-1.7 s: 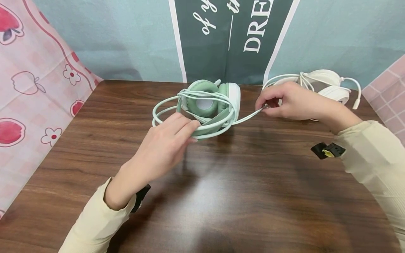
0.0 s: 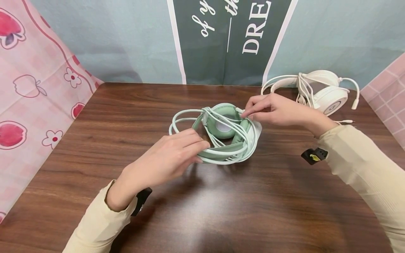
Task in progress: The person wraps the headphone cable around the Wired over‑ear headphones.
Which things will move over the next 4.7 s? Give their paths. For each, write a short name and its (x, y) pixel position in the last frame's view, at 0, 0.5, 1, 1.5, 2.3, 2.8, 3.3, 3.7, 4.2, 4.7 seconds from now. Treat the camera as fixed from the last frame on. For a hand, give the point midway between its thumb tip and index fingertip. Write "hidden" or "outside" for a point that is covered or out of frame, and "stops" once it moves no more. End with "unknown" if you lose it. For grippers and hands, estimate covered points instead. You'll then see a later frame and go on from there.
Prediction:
mint green wired headphones: (221, 133) (220, 130) (221, 123) (220, 121) (218, 120) (225, 110) (231, 98) stops
left hand: (208, 157) (203, 152) (196, 143) (188, 135) (185, 137) (195, 121) (202, 105) (204, 102) (204, 108) (191, 107)
right hand: (252, 117) (253, 121) (251, 117) (249, 117) (247, 114) (255, 104) (260, 93) (261, 91) (265, 103) (275, 119)

